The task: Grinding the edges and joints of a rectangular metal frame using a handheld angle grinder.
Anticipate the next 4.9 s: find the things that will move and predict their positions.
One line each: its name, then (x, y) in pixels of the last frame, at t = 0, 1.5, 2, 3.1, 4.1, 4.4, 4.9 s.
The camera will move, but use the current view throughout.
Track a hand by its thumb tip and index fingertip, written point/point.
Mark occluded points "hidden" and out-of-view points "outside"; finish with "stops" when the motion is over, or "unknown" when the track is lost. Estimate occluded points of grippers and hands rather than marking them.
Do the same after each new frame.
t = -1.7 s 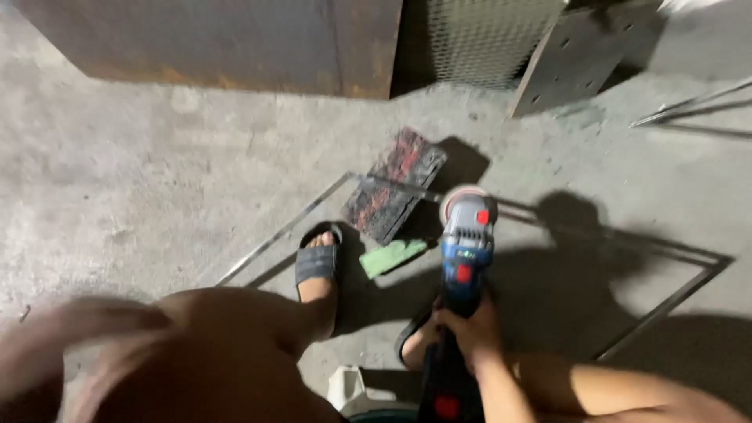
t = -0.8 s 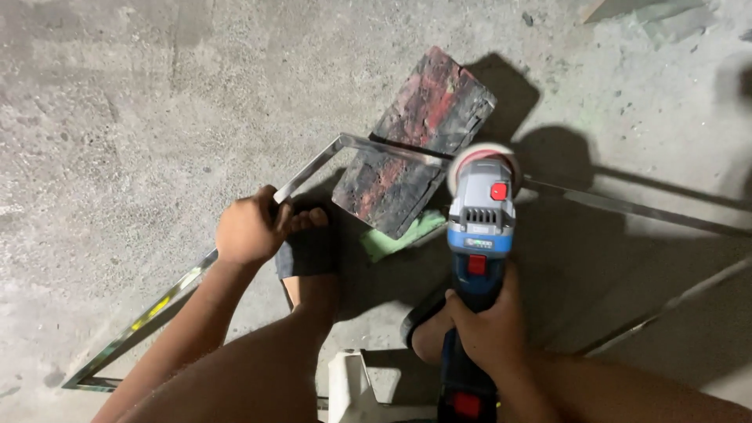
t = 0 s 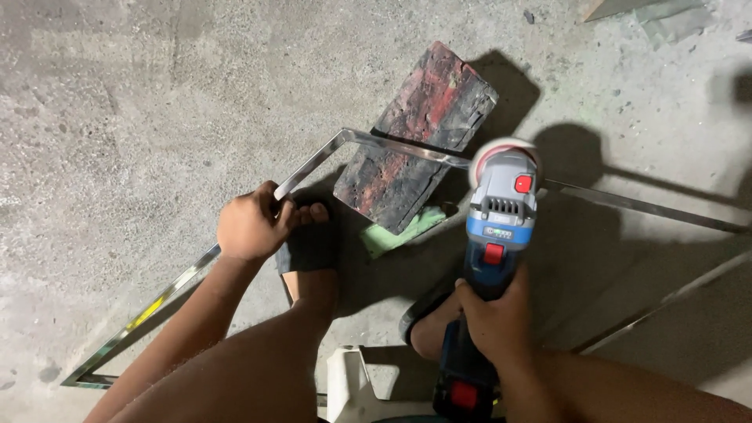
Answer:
blue and grey angle grinder: (496, 244) (490, 250) (484, 252) (486, 249) (506, 250) (477, 250) (481, 245)
right hand: (462, 282)/(489, 264) (461, 288)/(487, 267) (456, 289)/(478, 257) (462, 285)/(482, 272) (476, 285)/(499, 273) (448, 292)/(476, 257) (453, 285)/(482, 261)

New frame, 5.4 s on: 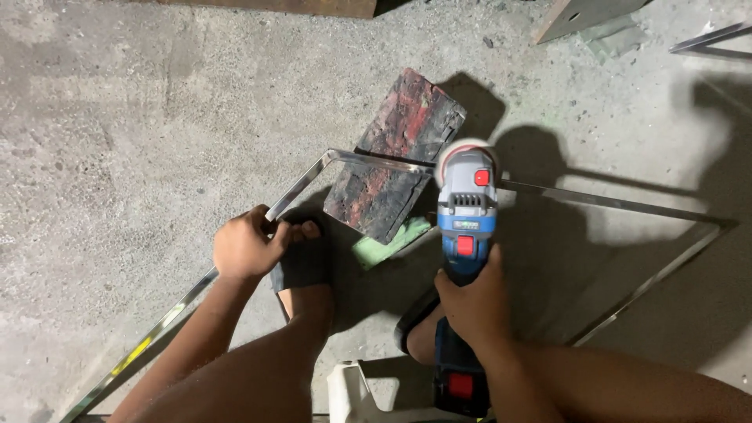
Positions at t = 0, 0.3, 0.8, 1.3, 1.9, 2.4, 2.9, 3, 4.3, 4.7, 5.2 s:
blue and grey angle grinder: (465, 239) (443, 249) (469, 239) (464, 240) (412, 259) (452, 238) (454, 234) (442, 236) (429, 241) (450, 239) (459, 235)
rectangular metal frame: (519, 187) (520, 188) (525, 188) (528, 190) (527, 190) (532, 192) (528, 192) (528, 191) (531, 191) (536, 172) (537, 140)
left hand: (283, 228)/(269, 232) (284, 225)/(265, 239) (285, 225)/(269, 238) (285, 225)/(267, 238) (285, 225)/(267, 237) (283, 226)/(267, 237) (274, 222)/(264, 231) (270, 223)/(262, 232) (268, 226)/(258, 241) (277, 242)/(265, 256) (301, 264)/(296, 280)
right hand: (438, 273)/(470, 249) (426, 280)/(462, 252) (441, 270)/(474, 252) (438, 272)/(485, 241) (401, 285)/(438, 251) (426, 263)/(475, 238) (429, 260)/(468, 248) (419, 262)/(473, 240) (412, 270)/(446, 252) (425, 266)/(460, 261) (430, 260)/(461, 255)

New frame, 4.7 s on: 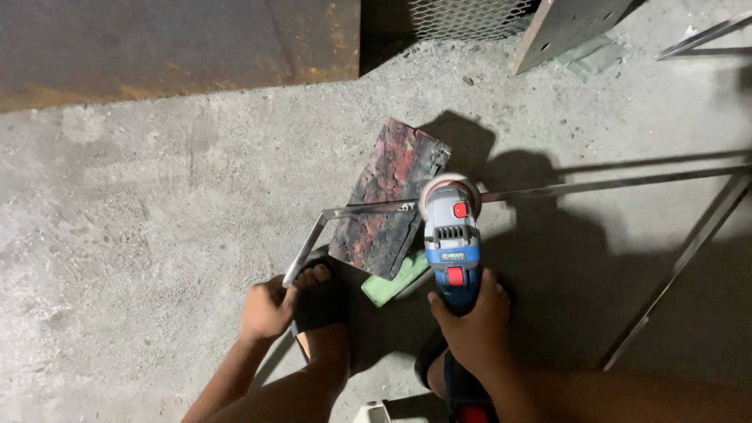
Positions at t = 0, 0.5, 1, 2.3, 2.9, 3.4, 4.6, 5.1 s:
blue and grey angle grinder: (454, 267) (460, 263) (448, 270) (435, 278) (425, 279) (411, 283) (388, 292) (388, 286)
rectangular metal frame: (535, 192) (528, 162) (525, 164) (524, 163) (524, 163) (525, 163) (519, 164) (519, 163)
left hand: (294, 285)/(284, 300) (317, 305)/(313, 320) (317, 307)/(316, 314) (317, 306)/(315, 317) (318, 306)/(313, 319) (317, 306)/(314, 317) stops
right hand: (432, 296)/(466, 288) (434, 290)/(464, 282) (426, 300)/(460, 291) (416, 307)/(453, 295) (406, 307)/(438, 296) (398, 312)/(435, 277) (376, 319)/(415, 288) (371, 317)/(418, 278)

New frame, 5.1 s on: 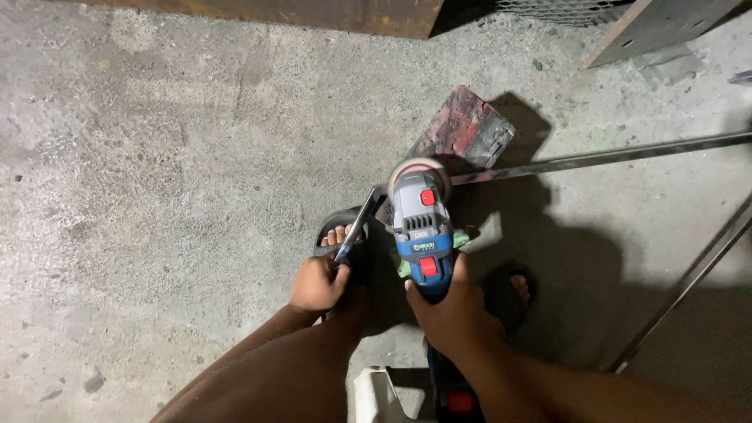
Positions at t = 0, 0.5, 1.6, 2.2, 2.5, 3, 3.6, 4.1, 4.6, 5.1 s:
blue and grey angle grinder: (427, 258) (428, 251) (422, 249) (456, 249) (443, 254) (439, 260) (443, 263) (424, 268) (406, 261) (437, 255)
right hand: (407, 284)/(456, 256) (409, 279)/(443, 270) (407, 286)/(439, 265) (429, 279)/(464, 269) (418, 282)/(454, 274) (418, 288)/(459, 268) (420, 287)/(468, 264) (406, 293)/(463, 266) (392, 287)/(423, 263) (414, 283)/(448, 273)

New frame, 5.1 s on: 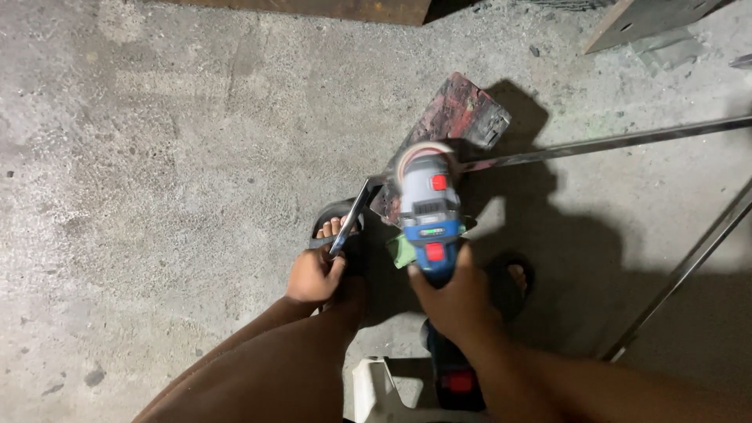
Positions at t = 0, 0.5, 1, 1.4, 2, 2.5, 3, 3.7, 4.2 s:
blue and grey angle grinder: (434, 244) (448, 242) (438, 244) (427, 248) (435, 246) (433, 242) (451, 239) (448, 238) (429, 250)
right hand: (411, 273)/(445, 262) (424, 269)/(456, 262) (415, 269)/(449, 257) (409, 275)/(445, 259) (416, 273)/(449, 257) (418, 269)/(449, 251) (427, 266)/(459, 256) (426, 267)/(459, 252) (412, 276)/(444, 260)

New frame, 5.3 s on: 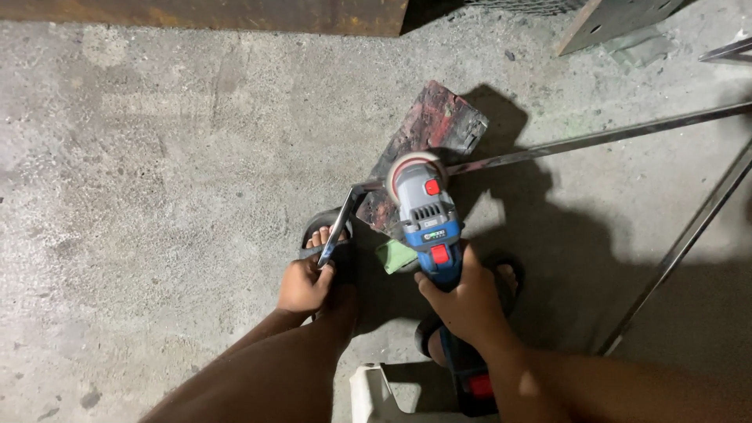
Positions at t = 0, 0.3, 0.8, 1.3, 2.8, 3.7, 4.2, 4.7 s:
blue and grey angle grinder: (438, 247) (446, 245) (450, 247) (446, 253) (419, 263) (438, 243) (469, 234) (434, 245)
right hand: (416, 280)/(445, 267) (423, 274)/(459, 260) (424, 277)/(463, 257) (427, 280)/(470, 258) (405, 291)/(452, 252) (416, 273)/(450, 254) (439, 264)/(478, 245) (421, 277)/(448, 254)

